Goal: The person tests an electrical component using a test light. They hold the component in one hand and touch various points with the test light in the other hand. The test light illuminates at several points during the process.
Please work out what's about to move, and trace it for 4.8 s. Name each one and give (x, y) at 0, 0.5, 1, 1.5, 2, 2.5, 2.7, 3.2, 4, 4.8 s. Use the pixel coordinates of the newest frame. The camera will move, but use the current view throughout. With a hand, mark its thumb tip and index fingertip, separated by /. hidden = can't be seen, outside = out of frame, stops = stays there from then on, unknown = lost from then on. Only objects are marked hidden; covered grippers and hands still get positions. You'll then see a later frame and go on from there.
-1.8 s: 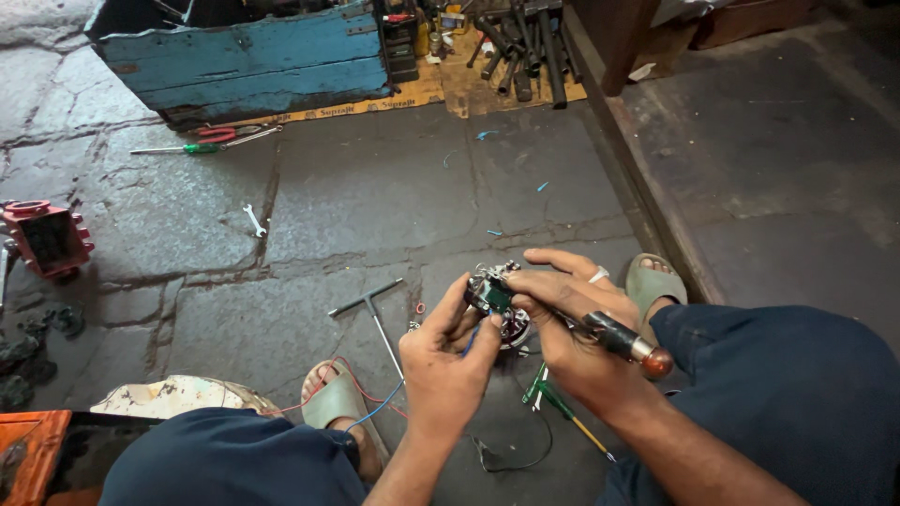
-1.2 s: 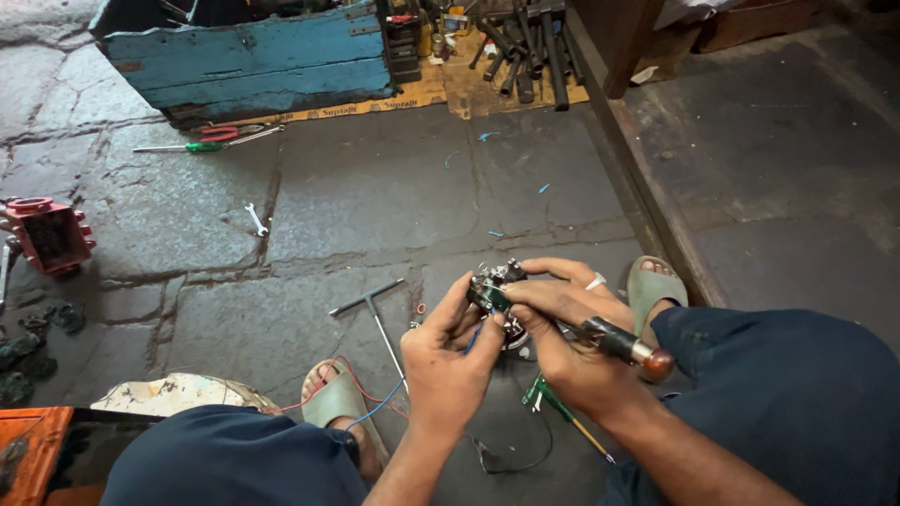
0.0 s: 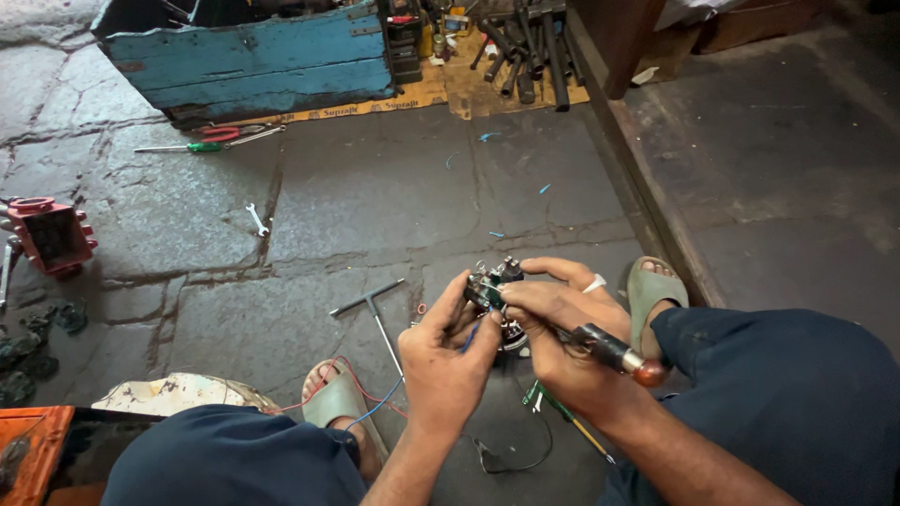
green and black voltage regulator: (489, 288) (492, 287) (490, 287) (488, 287) (482, 284) (477, 283) (475, 283) (465, 280) (454, 278) (481, 284)
test light with amber bulb: (585, 339) (621, 312) (611, 310) (605, 305) (595, 317) (624, 289) (627, 275) (592, 285) (573, 326) (595, 266)
blue wire: (380, 403) (380, 404) (379, 401) (379, 400) (378, 401) (372, 420) (372, 422) (452, 349) (450, 353) (370, 425)
left hand: (495, 315)/(471, 270) (490, 313)/(466, 267) (489, 314)/(463, 268) (490, 315)/(464, 268) (480, 312)/(457, 267) (463, 301)/(453, 264) (460, 301)/(453, 265) (451, 298)/(447, 268) (434, 299)/(447, 276) (473, 313)/(456, 263)
right hand: (511, 307)/(506, 291) (546, 280)/(542, 266) (540, 278)/(538, 265) (536, 277)/(533, 265) (535, 286)/(529, 269) (554, 277)/(549, 266) (561, 267)/(552, 256) (559, 267)/(535, 260) (520, 296)/(510, 272) (582, 255)/(550, 258)

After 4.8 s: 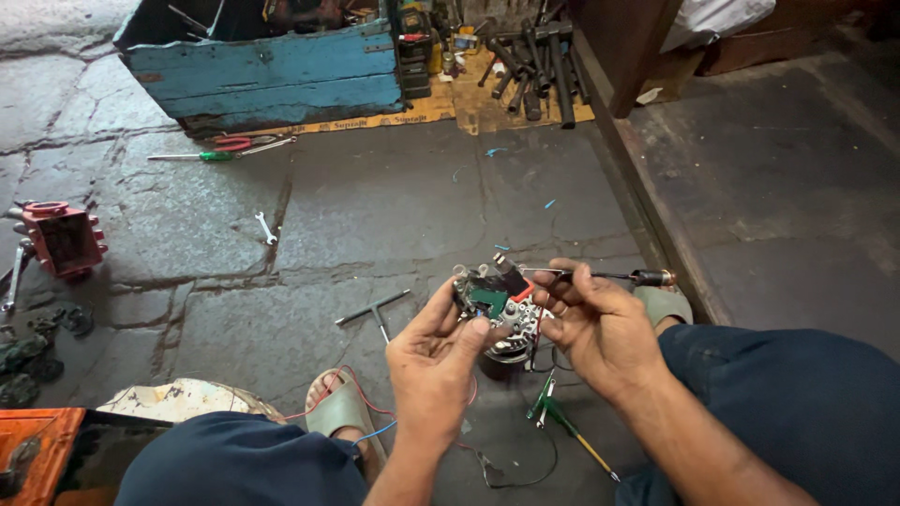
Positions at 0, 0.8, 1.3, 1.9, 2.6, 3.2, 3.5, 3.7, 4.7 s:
test light with amber bulb: (602, 277) (620, 276) (610, 334) (604, 359) (584, 364) (585, 367) stops
blue wire: (380, 430) (379, 435) (389, 426) (392, 424) stops
left hand: (483, 321)/(466, 272) (472, 313)/(462, 273) (490, 322)/(474, 277) (497, 324)/(479, 280) stops
right hand: (589, 266)/(557, 269) (574, 274)/(552, 266) (541, 327)/(526, 312) (531, 341)/(519, 319) stops

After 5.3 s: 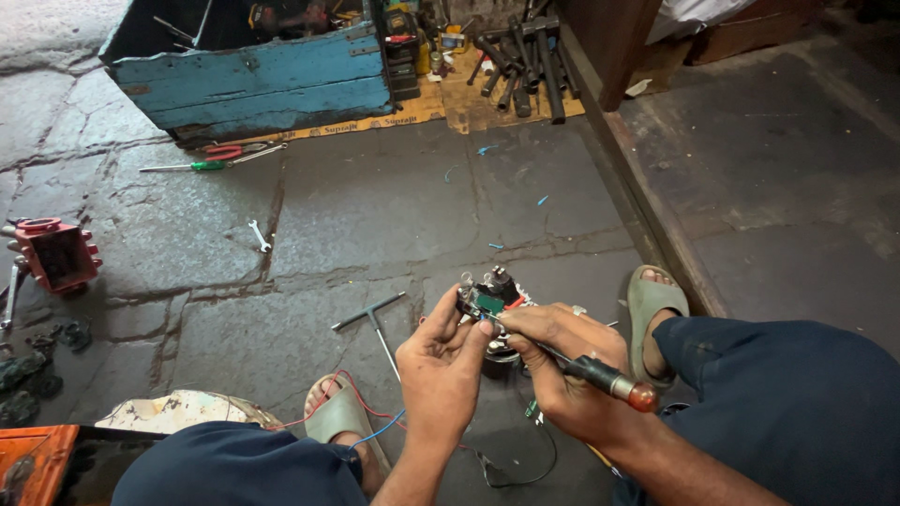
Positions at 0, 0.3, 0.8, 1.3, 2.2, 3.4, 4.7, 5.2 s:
green and black voltage regulator: (489, 299) (490, 299) (507, 315) (516, 318) (519, 347) (519, 346) (499, 316) (498, 318)
test light with amber bulb: (574, 365) (578, 366) (704, 276) (564, 271) (580, 296) (588, 298) (587, 256) (681, 319)
blue wire: (388, 426) (385, 430) (371, 438) (364, 422) (364, 399) (454, 394) (362, 429) (362, 426)
left hand: (487, 324)/(465, 283) (484, 323)/(468, 281) (485, 338)/(480, 290) (487, 348)/(467, 309) (489, 375)/(471, 374) (485, 371)/(470, 366) (477, 338)/(473, 295) (483, 348)/(469, 296)
right hand: (512, 336)/(506, 319) (513, 335)/(510, 320) (633, 295)/(612, 288) (536, 331)/(525, 316) (555, 366)/(538, 366) (549, 370)/(539, 343) (599, 277)/(558, 289) (585, 344)/(574, 326)

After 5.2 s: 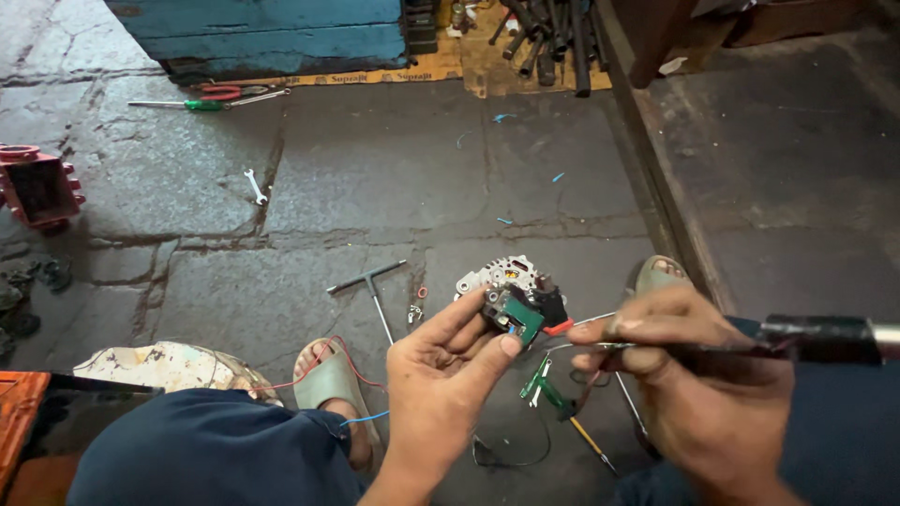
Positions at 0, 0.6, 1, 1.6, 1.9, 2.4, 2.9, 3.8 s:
test light with amber bulb: (766, 344) (695, 397) (689, 396) (690, 398) (682, 394) (669, 386) stops
blue wire: (370, 419) (377, 409) stops
left hand: (509, 344)/(495, 285) (521, 350)/(502, 292) stops
right hand: (640, 358)/(630, 337) (580, 358)/(580, 332) (578, 365)/(576, 334) (580, 360)/(579, 334) (577, 359)/(575, 335) (565, 361)/(568, 334) (566, 356)/(569, 332) (565, 360)/(564, 337)

